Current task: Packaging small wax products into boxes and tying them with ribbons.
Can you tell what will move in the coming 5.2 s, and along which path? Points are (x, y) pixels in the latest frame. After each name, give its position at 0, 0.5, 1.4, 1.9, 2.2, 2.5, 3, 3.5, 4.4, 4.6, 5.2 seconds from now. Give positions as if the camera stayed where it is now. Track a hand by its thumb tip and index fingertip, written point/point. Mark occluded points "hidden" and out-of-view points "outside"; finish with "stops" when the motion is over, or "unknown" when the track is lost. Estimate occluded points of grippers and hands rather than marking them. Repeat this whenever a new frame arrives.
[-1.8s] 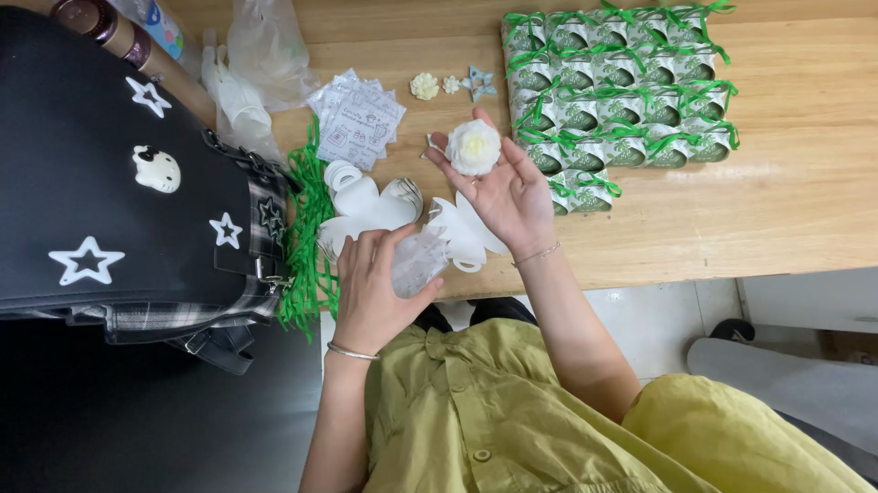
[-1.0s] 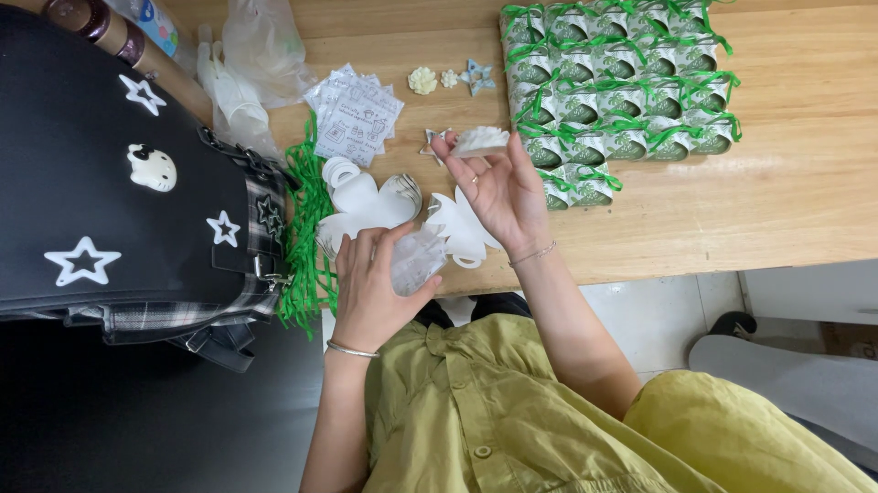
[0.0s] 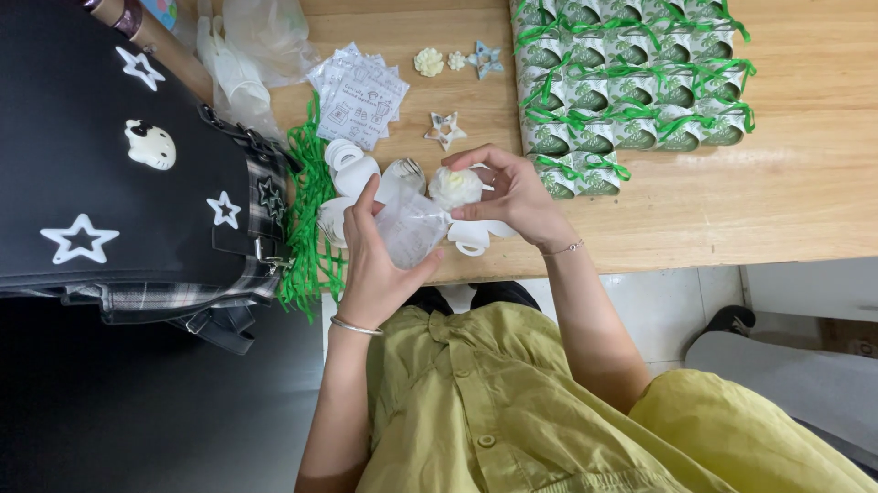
white wax flower: (456, 188) (452, 191) (436, 202) (440, 189) (448, 198) (447, 200) (412, 215) (406, 225) (454, 215) (459, 218) (460, 224)
small printed plastic bag: (410, 227) (412, 224) (415, 223) (410, 209) (422, 214) (425, 212) (416, 207) (413, 206) (440, 203) (454, 207) (454, 211)
left hand: (440, 254)/(370, 177) (444, 257)/(374, 178) (447, 253)/(385, 172) (393, 215)/(393, 192) (416, 217)/(420, 198) (421, 216)/(425, 199) (412, 213)/(414, 190) (402, 212)/(405, 192) (445, 213)/(403, 139) (441, 209)/(436, 166) (433, 195)/(423, 192)
right hand: (456, 216)/(455, 170) (460, 220)/(445, 167) (438, 221)/(438, 182) (460, 194)/(462, 171) (470, 186)/(466, 175) (471, 178)/(464, 182) (456, 185)/(452, 185) (455, 206)/(466, 177) (475, 190)/(471, 173) (484, 188)/(478, 174) (483, 179)/(485, 183)

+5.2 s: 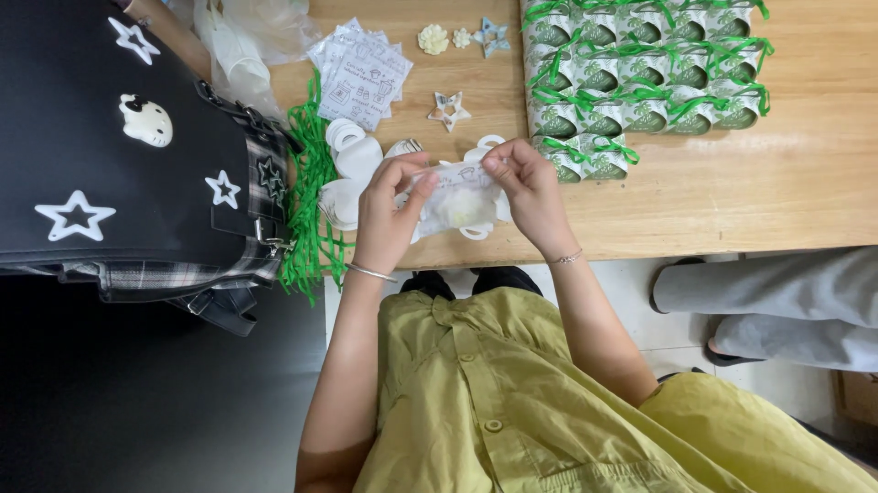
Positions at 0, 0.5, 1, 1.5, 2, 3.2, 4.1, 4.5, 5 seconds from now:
white wax flower: (462, 210) (469, 210) (464, 202) (470, 195) (478, 192) (459, 202) (476, 195) (494, 186) (481, 180)
small printed plastic bag: (457, 196) (467, 191) (461, 186) (464, 183) (474, 184) (467, 193) (485, 190) (494, 184) (483, 177)
left hand: (435, 179)/(425, 176) (472, 221)/(468, 172) (463, 214)/(452, 168) (456, 191)/(461, 173) (460, 197)/(450, 176) (481, 212)/(452, 193) (497, 205)/(490, 199) (500, 204)/(496, 206) (459, 232)/(471, 193)
right hand: (487, 163)/(488, 167) (498, 155)/(494, 155) (489, 158)/(475, 167) (496, 151)/(483, 171) (507, 149)/(494, 166) (483, 173)/(480, 180) (528, 147)/(520, 151) (518, 173)/(504, 175) (493, 161)/(499, 163)

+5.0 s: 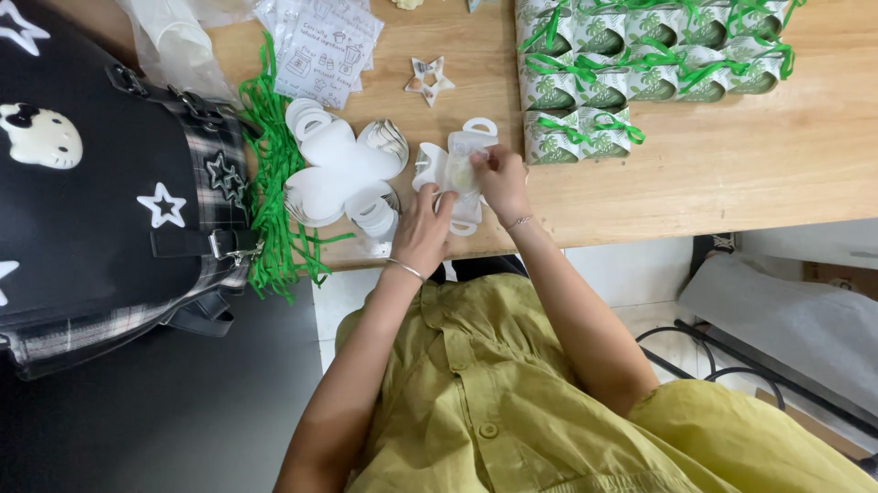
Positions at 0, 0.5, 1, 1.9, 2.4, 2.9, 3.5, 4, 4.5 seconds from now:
green and white folding gift box: (460, 174) (460, 174) (467, 167) (472, 188) (469, 189) (468, 190) (478, 191) (480, 192) (485, 191)
left hand: (441, 238)/(452, 196) (450, 212)/(463, 193) (454, 220)/(473, 193) (476, 202)/(451, 192) (469, 204)/(451, 186) (435, 192)/(438, 163) (475, 200)/(471, 166) (474, 192)/(476, 166) (475, 192)/(469, 185)
right hand: (474, 155)/(480, 156) (470, 166)/(480, 163) (480, 136)/(485, 102) (483, 179)/(488, 173) (478, 184)/(480, 180) (477, 186)/(477, 184) (484, 183)/(482, 177) (486, 188)/(489, 171) (494, 191)/(494, 182)

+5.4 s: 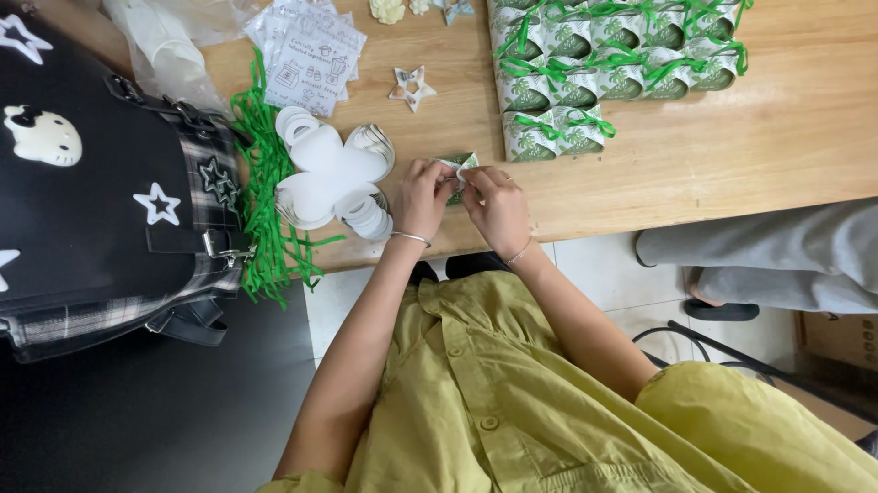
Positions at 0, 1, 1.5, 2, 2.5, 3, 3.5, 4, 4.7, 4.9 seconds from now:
green and white folding gift box: (460, 178) (457, 180) (455, 184) (441, 182) (437, 180) (426, 168) (435, 181) (435, 181) (453, 180) (452, 182)
green ribbon: hidden hidden hidden hidden hidden hidden (351, 113) (485, 198) (456, 190) (456, 189)
left hand: (453, 182)/(450, 174) (449, 185)/(448, 175) (450, 189)/(439, 167) (445, 217)/(424, 184) (255, 166)/(246, 167) (246, 131)/(248, 133) (345, 127)/(352, 121) (472, 242)/(471, 246) (445, 159)/(449, 150) (445, 167)/(452, 157)
right hand: (469, 186)/(464, 174) (468, 190)/(460, 182) (454, 185)/(453, 178) (445, 182)/(443, 178) (427, 178)/(427, 170) (384, 187)/(381, 184) (386, 105)/(365, 113) (496, 140)/(493, 141) (461, 203)/(463, 209) (465, 197)/(463, 195)

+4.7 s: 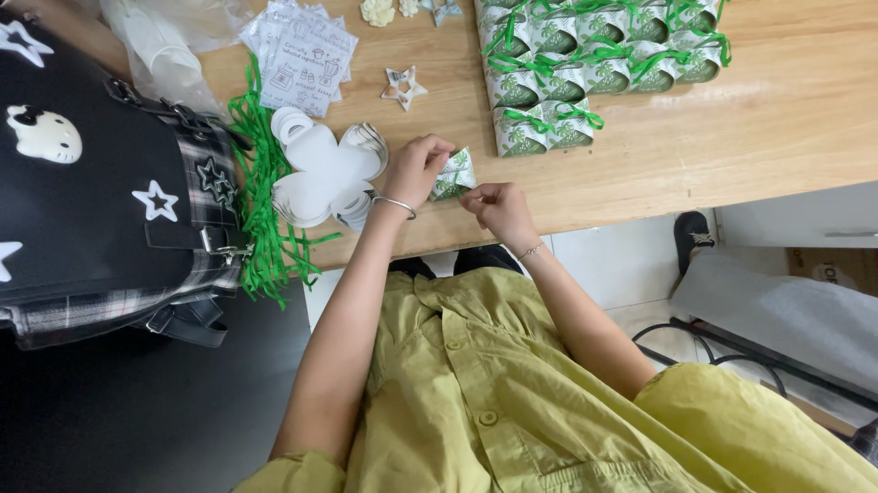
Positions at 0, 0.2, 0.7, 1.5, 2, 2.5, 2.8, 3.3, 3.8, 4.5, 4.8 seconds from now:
green ribbon: (457, 186) (457, 185) (455, 176) (446, 175) (451, 174) (445, 157) (457, 143) (445, 151) (450, 156) (450, 160) (445, 169)
left hand: (445, 155)/(449, 147) (446, 163)/(452, 153) (442, 180)/(452, 171) (379, 151)/(369, 151) (410, 147)/(412, 143) (435, 139)/(435, 136) (456, 155)/(448, 144) (447, 149)/(430, 140) (443, 153)/(434, 148) (391, 157)/(385, 154) (353, 165)/(339, 155)
right hand: (463, 199)/(465, 206) (466, 193)/(464, 191) (464, 180)/(467, 181) (485, 191)/(482, 181) (499, 172)/(480, 159) (469, 143)/(461, 145) (472, 138)/(462, 147) (454, 169)/(451, 131) (458, 161)/(460, 136) (524, 149)/(528, 161) (540, 163)/(547, 174)

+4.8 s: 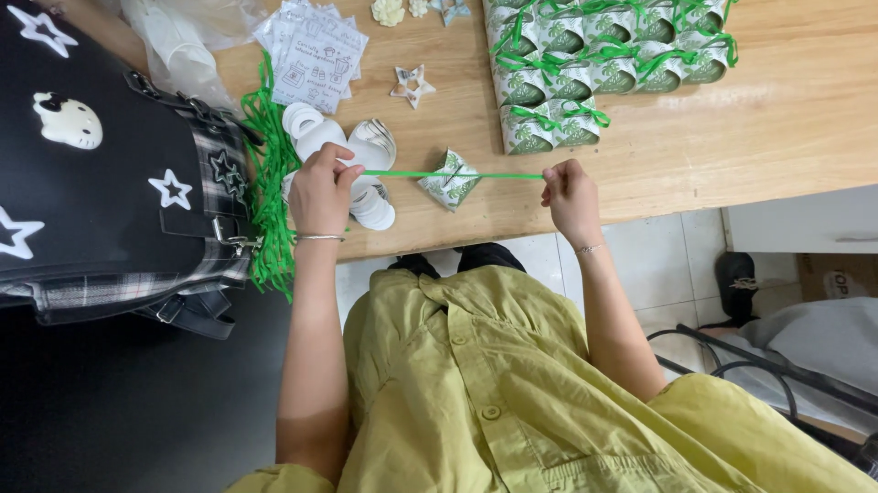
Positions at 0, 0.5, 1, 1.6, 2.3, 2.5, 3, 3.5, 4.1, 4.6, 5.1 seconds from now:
green ribbon: (451, 174) (459, 166) (452, 164) (451, 174) (453, 179) (457, 179) (468, 175) (470, 168) (464, 172) (460, 161) (466, 165)
left hand: (360, 168)/(347, 159) (363, 176)/(346, 174) (440, 185)/(445, 149) (442, 177)/(443, 175) (440, 183)/(432, 180) (434, 181)/(423, 187) (451, 168)/(460, 163) (459, 168)/(462, 159) (466, 178)/(453, 160) (464, 166)/(460, 167) (465, 161)/(456, 155)
right hand: (545, 169)/(551, 180) (557, 142)/(566, 149) (469, 177)/(475, 152) (454, 181)/(463, 175) (466, 180)/(470, 179) (479, 171)/(488, 184) (490, 166)/(484, 166) (482, 164)/(479, 155) (468, 177)/(459, 169) (470, 174)/(466, 155) (462, 170)/(472, 148)

